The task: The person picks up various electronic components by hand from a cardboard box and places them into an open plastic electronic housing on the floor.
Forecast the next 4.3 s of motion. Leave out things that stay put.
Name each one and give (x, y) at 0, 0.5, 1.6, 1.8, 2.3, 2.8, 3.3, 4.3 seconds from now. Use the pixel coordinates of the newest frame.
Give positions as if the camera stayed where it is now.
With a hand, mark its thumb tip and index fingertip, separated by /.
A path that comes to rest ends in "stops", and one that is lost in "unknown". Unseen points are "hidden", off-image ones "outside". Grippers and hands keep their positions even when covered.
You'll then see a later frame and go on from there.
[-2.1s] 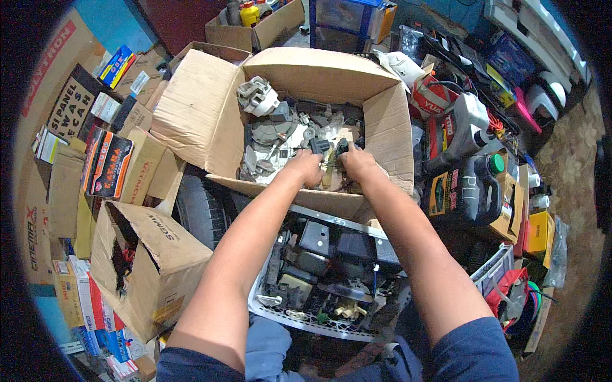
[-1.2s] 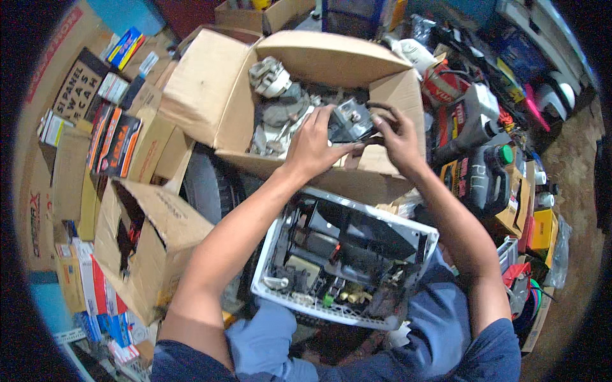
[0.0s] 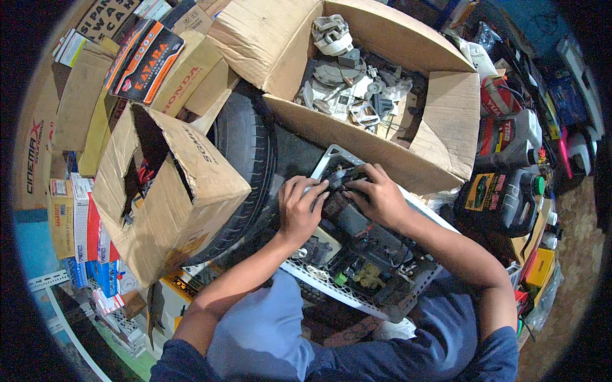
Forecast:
large open cardboard box: (361, 88) (361, 88) (361, 88) (361, 88) (370, 86) (378, 76) (382, 62) (383, 58)
left hand: (325, 195)/(325, 184) (327, 187)/(319, 178) (322, 181)/(306, 164) (322, 175)/(303, 154) (313, 96)/(301, 100) (307, 109)/(305, 100) (317, 102)/(311, 96) (322, 100)/(300, 93)
right hand: (352, 195)/(351, 184) (350, 197)/(345, 178) (351, 193)/(344, 165) (352, 197)/(343, 170) (459, 124)/(470, 123) (473, 132)/(474, 124) (472, 118)/(479, 105) (476, 117)/(488, 109)

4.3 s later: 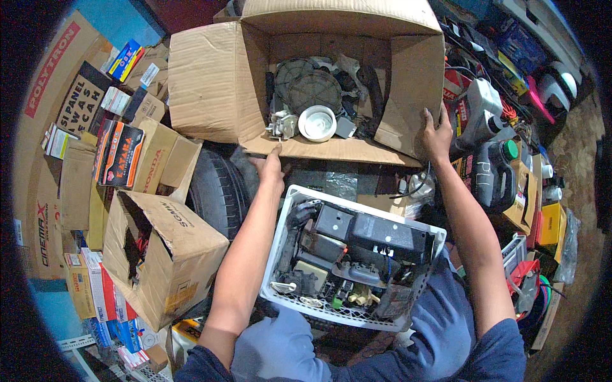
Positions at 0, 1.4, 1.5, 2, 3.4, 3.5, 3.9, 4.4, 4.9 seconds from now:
large open cardboard box: (331, 86) (330, 89) (333, 88) (328, 97) (331, 105) (330, 104) (331, 91) (331, 89) (336, 128)
left hand: (280, 145)/(261, 143) (211, 95)/(178, 117) (215, 88)/(189, 109) (187, 139)/(191, 158) (281, 165)/(275, 159) (275, 168)/(270, 163) (273, 159)/(273, 153) (272, 169)/(267, 169) (249, 142)/(235, 130)
right hand: (427, 112)/(438, 99) (419, 134)/(425, 120) (422, 133)/(427, 121) (427, 128)/(430, 116) (429, 137)/(439, 125) (425, 123)/(429, 114) (438, 125)/(438, 109) (431, 137)/(436, 112) (426, 163)/(434, 153)

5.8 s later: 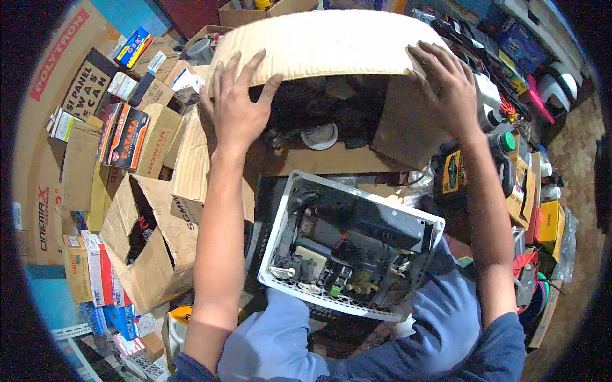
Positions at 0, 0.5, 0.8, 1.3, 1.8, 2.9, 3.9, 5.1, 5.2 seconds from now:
round gray ribbed cover: hidden hidden hidden hidden (311, 138) (319, 237) (304, 235) (307, 248) (306, 247)
left hand: (277, 81)/(260, 53) (268, 75)/(263, 47) (269, 100)/(250, 68) (285, 153)/(274, 132) (296, 147)/(294, 136) (288, 228)/(285, 216) (291, 259)/(278, 228) (300, 279)/(301, 248) (300, 276)/(300, 248)
right hand: (418, 74)/(417, 47) (408, 65)/(409, 41) (411, 83)/(415, 52) (346, 169)/(341, 151) (328, 147)/(321, 132) (348, 222)/(355, 208) (343, 235)/(325, 204) (347, 254)/(317, 240) (346, 255)/(316, 240)

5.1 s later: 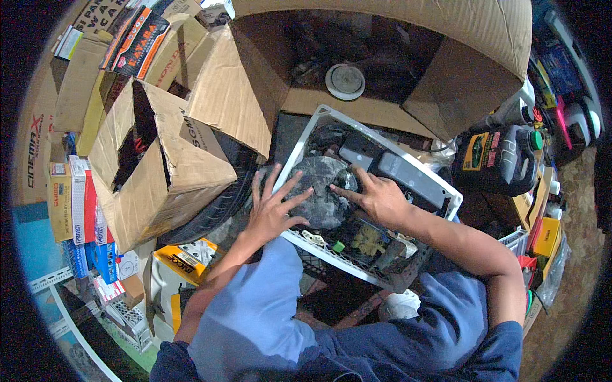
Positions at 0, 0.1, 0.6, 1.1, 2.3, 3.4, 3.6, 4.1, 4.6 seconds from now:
long dark gray door armrest handle: hidden hidden hidden (382, 95) (422, 111) (399, 212) (398, 213) (398, 212) (405, 217)
left hand: (304, 227)/(312, 192) (304, 223)/(311, 191) (337, 127)/(335, 108) (369, 111)/(367, 86) (357, 124)/(346, 105) (357, 201)/(369, 183) (360, 204)/(370, 185) (363, 207)/(368, 184) (378, 103)/(373, 97)
right hand: (359, 208)/(332, 186) (358, 208)/(331, 185) (379, 106)/(383, 96) (385, 103)/(381, 86) (466, 112)/(467, 91) (426, 237)/(432, 222) (428, 239)/(433, 231) (429, 238)/(434, 236) (395, 118)/(395, 106)

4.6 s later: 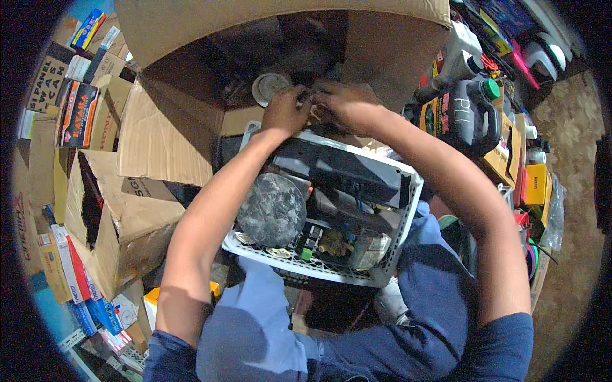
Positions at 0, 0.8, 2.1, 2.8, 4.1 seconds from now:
small flat gray plastic piece: (313, 103) (316, 107) (307, 137) (272, 190) (254, 197)
left hand: (309, 104)/(303, 100) (309, 115)/(299, 109) (294, 135)/(301, 138) (264, 199)/(259, 197) (264, 212)/(254, 203)
right hand: (327, 114)/(325, 101) (326, 122)/(323, 109) (322, 137)/(329, 132) (289, 209)/(280, 171) (284, 195)/(262, 179)

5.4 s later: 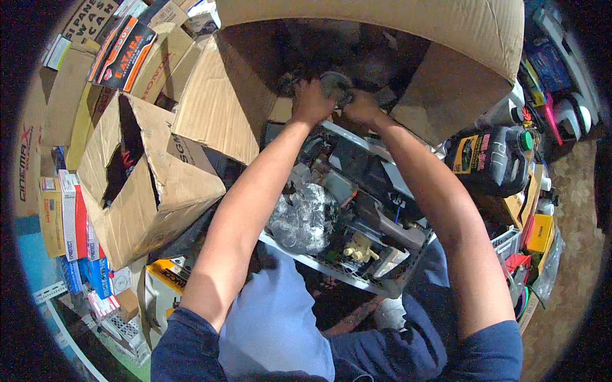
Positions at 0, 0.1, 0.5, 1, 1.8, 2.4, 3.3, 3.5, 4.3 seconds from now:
white round plastic cup-shaped cap: (334, 87) (323, 93) (325, 102) (325, 183) (324, 190) (319, 201) stops
left hand: (328, 96)/(308, 83) (326, 99)/(307, 88) (321, 111)/(309, 95) (315, 204)/(303, 156) (318, 222)/(314, 171) (313, 230)/(308, 183) (297, 105)/(291, 99) (295, 111)/(288, 100) (278, 100)/(270, 86)
right hand: (333, 107)/(335, 97) (331, 113)/(334, 100) (338, 124)/(340, 110) (352, 191)/(347, 186) (356, 205)/(341, 173) (354, 217)/(336, 188) (326, 113)/(325, 101) (328, 122)/(330, 104) (357, 122)/(364, 94)

